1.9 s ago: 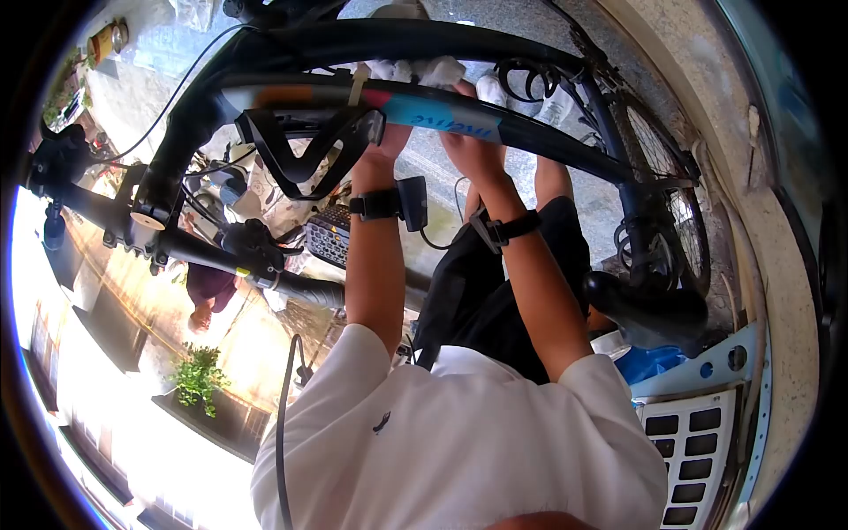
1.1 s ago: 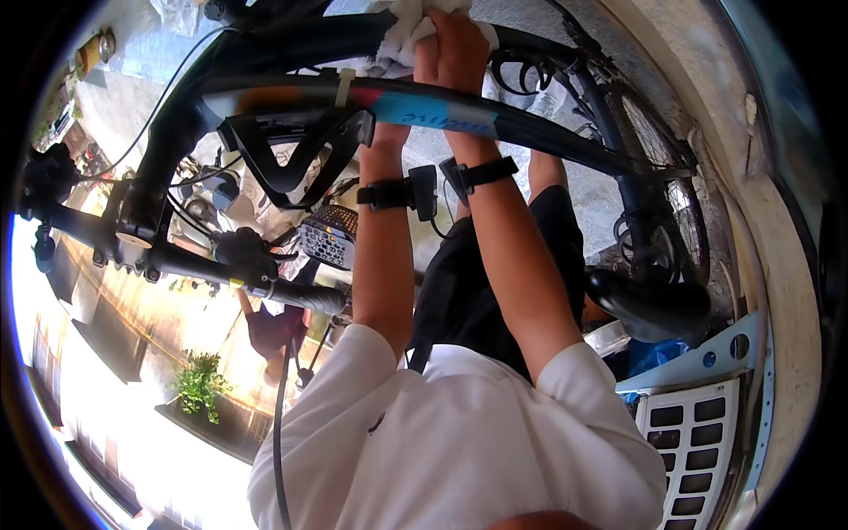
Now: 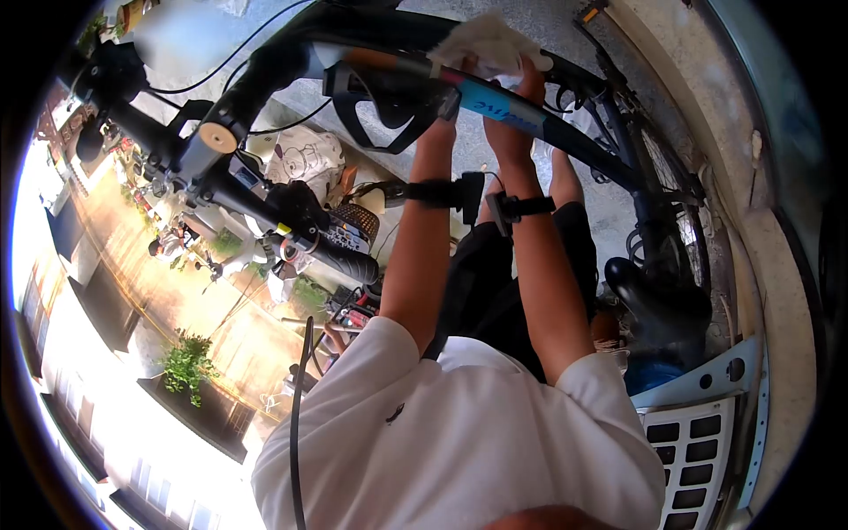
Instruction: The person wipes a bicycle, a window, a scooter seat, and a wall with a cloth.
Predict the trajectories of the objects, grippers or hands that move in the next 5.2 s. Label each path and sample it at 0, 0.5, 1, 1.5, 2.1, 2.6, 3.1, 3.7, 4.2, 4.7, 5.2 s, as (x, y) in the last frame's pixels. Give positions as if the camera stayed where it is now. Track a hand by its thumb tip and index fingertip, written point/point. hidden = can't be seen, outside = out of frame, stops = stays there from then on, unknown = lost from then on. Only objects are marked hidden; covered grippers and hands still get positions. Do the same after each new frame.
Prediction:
light grey cloth: (488, 46) (498, 199) (568, 187) outside (397, 5) (412, 8) (376, 2) (399, 6) outside (201, 201) (227, 202)
black mountain bicycle: (444, 79) (444, 79) (444, 79) (446, 82) (445, 88) (449, 98) (447, 95) (430, 89) (410, 85) (451, 139) (263, 189)
left hand: (459, 69)/(448, 55) (499, 261)/(510, 220) (251, 340)/(233, 327) (267, 184)/(205, 193) (287, 189)/(269, 174) (297, 196)/(282, 177) (299, 195)/(279, 175) (296, 193)/(280, 177) (271, 182)/(251, 178) (272, 181)/(234, 170) (259, 313)/(227, 261)
right hand: (490, 81)/(520, 57) (519, 196)/(496, 169) (613, 186)/(521, 114) (433, 0)/outside (394, 17)/outside (420, 29)/(407, 4) (365, 16)/outside (363, 25)/(388, 1) outside (185, 202)/(168, 159) (177, 195)/(163, 145)

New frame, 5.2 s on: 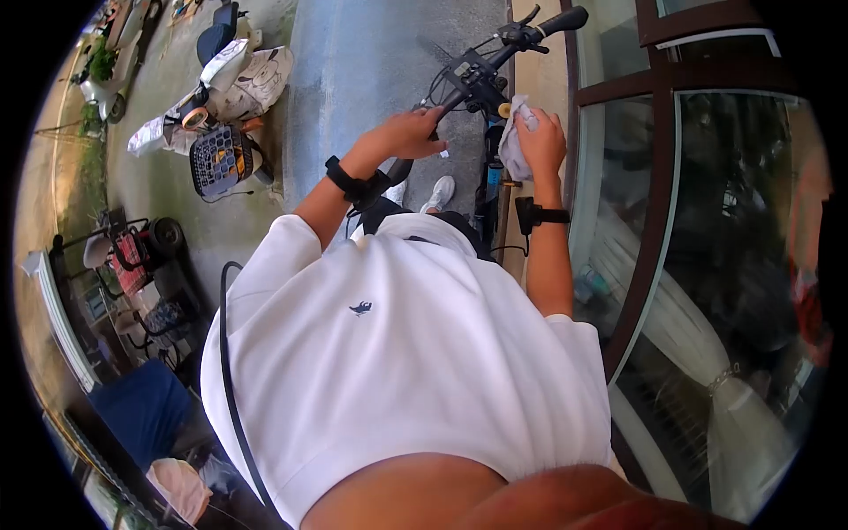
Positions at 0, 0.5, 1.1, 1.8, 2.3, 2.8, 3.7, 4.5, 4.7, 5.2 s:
light grey cloth: (517, 136) (498, 125) (498, 127) (468, 143) (423, 102) (454, 122) (403, 77) (389, 92) (415, 60) (558, 9)
black mountain bicycle: (493, 132) (490, 168) (490, 168) (490, 168) (490, 168) (494, 187) (491, 163) (488, 147) (492, 149) (498, 159)
left hand: (442, 142)/(438, 109) (231, 479)/(249, 517) (295, 528)/outside (432, 170)/(424, 109) (408, 107)/(426, 88) (447, 123)/(468, 102) (398, 69)/(409, 71) (379, 90)/(399, 88) (400, 55)/(420, 50) (526, 6)/(556, 8)
right hand: (518, 117)/(530, 112) (501, 100)/(512, 94) (498, 95)/(512, 89) (472, 123)/(476, 110) (417, 119)/(444, 105) (406, 157)/(425, 164) (399, 155)/(421, 162) (397, 154)/(408, 157) (398, 154)/(410, 159) (395, 160)/(405, 167)

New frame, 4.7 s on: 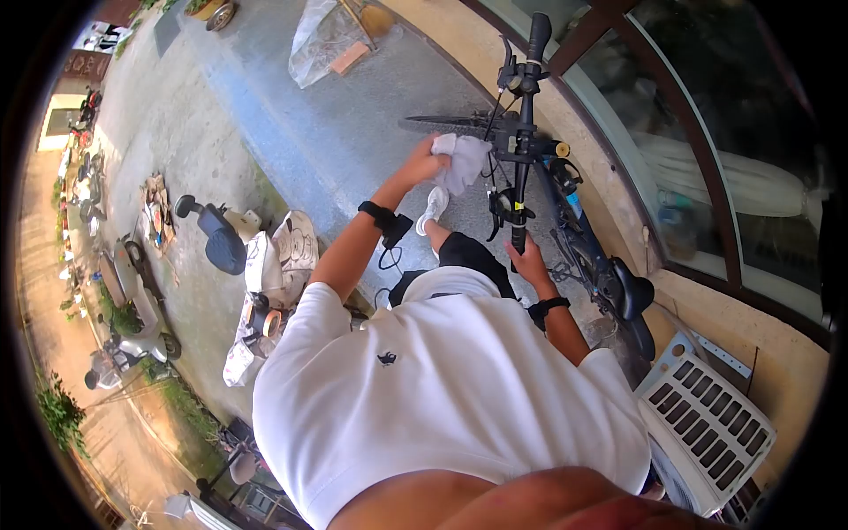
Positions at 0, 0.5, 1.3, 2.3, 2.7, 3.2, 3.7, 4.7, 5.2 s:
light grey cloth: (461, 160) (546, 39) (553, 50) (555, 36) (549, 7) (525, 41) (518, 113) (533, 131) hidden
black mountain bicycle: (564, 183) (575, 162) (567, 167) (572, 171) (565, 172) (550, 59) (540, 44) (563, 31) (559, 32)
left hand: (448, 165)/(456, 148) (520, 54)/(547, 39) (523, 42)/(557, 45) (568, 4)/(575, 12) (557, 4)/(571, 5) (531, 38)/(538, 46) (513, 114)/(525, 113) (520, 134)/(536, 136) (517, 118)/(531, 118)
right hand: (506, 243)/(514, 238) (505, 248)/(514, 247) (508, 251)/(523, 257) (492, 244)/(524, 259) (497, 255)/(526, 261) (551, 80)/(552, 92) (555, 78)/(552, 84) stops

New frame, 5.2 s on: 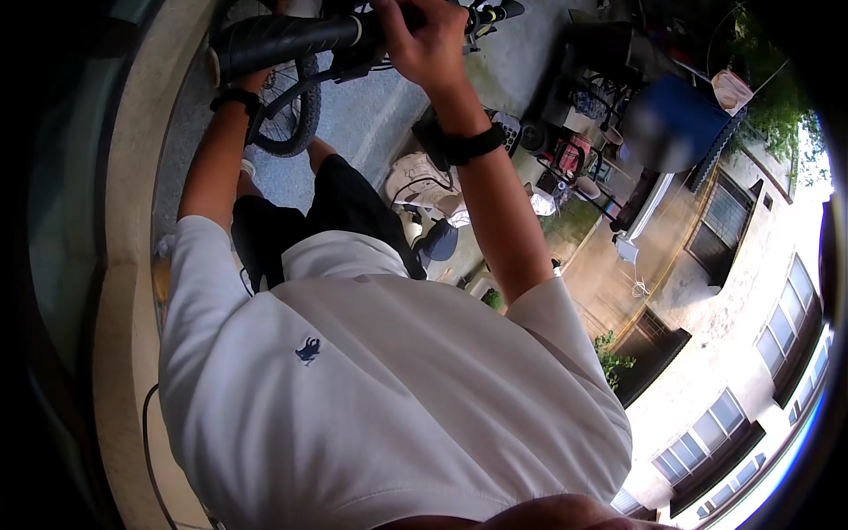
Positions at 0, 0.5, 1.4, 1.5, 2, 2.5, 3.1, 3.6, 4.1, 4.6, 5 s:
light grey cloth: hidden hidden (287, 37) (283, 36) (247, 58) (234, 79) (248, 69) (241, 78) (269, 66) (304, 59) (285, 53)
black mountain bicycle: (358, 33) (356, 32) (323, 1) (317, 1) outside outside outside outside outside outside outside
left hand: (274, 31)/(261, 14) (283, 13)/(268, 0) (297, 52)/(277, 30) (285, 52)/(272, 32) (257, 70)/(236, 55) (245, 85)/(226, 84) (261, 66)/(247, 64) (246, 72)/(241, 72) (286, 67)/(269, 63) (320, 63)/(306, 56) (309, 72)/(274, 47)
right hand: outside/(388, 5) outside/(388, 3) outside/(391, 6) outside/(391, 7) (433, 16)/(459, 5) (435, 29)/(464, 16) (433, 28)/(462, 9) (439, 37)/(468, 11) (435, 16)/outside (434, 21)/(453, 1) (433, 25)/(444, 1)

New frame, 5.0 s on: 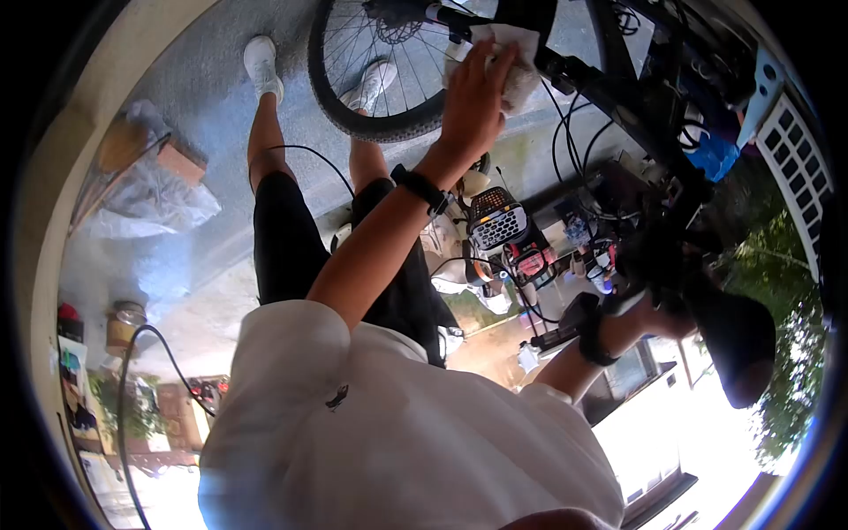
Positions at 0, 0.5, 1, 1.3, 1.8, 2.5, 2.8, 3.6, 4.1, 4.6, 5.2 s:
light grey cloth: (506, 64) (482, 50) (730, 394) (610, 300) (703, 431) (475, 318) (523, 417) (642, 368) (648, 401) (659, 387) (703, 419)
black mountain bicycle: (629, 113) (658, 137) (716, 198) (738, 231) (719, 274) (711, 328) (711, 328) (711, 328) (718, 327) (715, 340) (706, 338)
left hand: (497, 104)/(514, 49) (473, 80)/(482, 30) (645, 379)/(750, 425) (510, 322)/(644, 304) (667, 408)/(726, 439) (475, 342)/(525, 274) (477, 461)/(507, 400) outside/(710, 491) (712, 417)/(756, 368) (697, 451)/(744, 398) (697, 447)/(742, 383)
right hand: (679, 266)/(696, 249) (708, 274)/(694, 260) (708, 266)/(692, 255) (711, 265)/(694, 256) (708, 278)/(693, 264) (477, 365)/(515, 326) (490, 423)/(564, 394) (592, 371)/(669, 368) (619, 421)/(713, 362) (640, 404)/(706, 349) (639, 410)/(714, 438)

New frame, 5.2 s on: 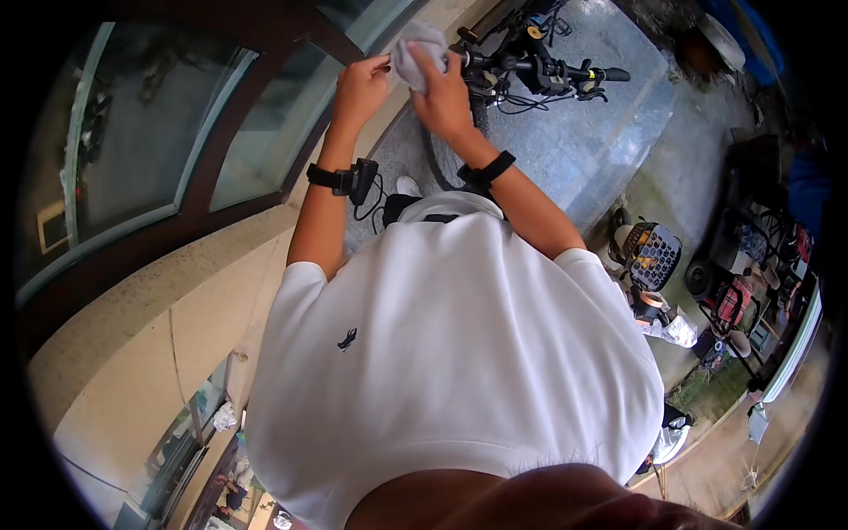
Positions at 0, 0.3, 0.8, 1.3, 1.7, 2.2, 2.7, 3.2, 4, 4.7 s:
light grey cloth: (419, 56) (510, 101) (614, 76) (618, 71) (624, 82) (579, 106) (587, 100) (590, 99) (521, 120) (426, 114)
black mountain bicycle: (527, 40) (541, 37) (539, 33) (545, 30) (546, 35) (547, 38) (545, 39) (544, 40) (537, 39) (520, 35)
left hand: (378, 70)/(393, 53) (401, 58)/(413, 43) (434, 39)/(415, 43) (439, 36)/(417, 48) (441, 38)/(419, 49) (445, 40)/(422, 48) (443, 41)/(420, 48) (442, 41)/(420, 48) (437, 69)/(423, 44) (411, 92)/(451, 40)
right hand: (420, 87)/(415, 47) (526, 111)/(525, 82) (617, 95)/(608, 70) (619, 79)/(615, 64) (623, 87)/(623, 69) (573, 119)/(570, 95) (583, 92)/(594, 79) (586, 95)/(596, 81) (520, 141)/(517, 111) (428, 136)/(436, 91)

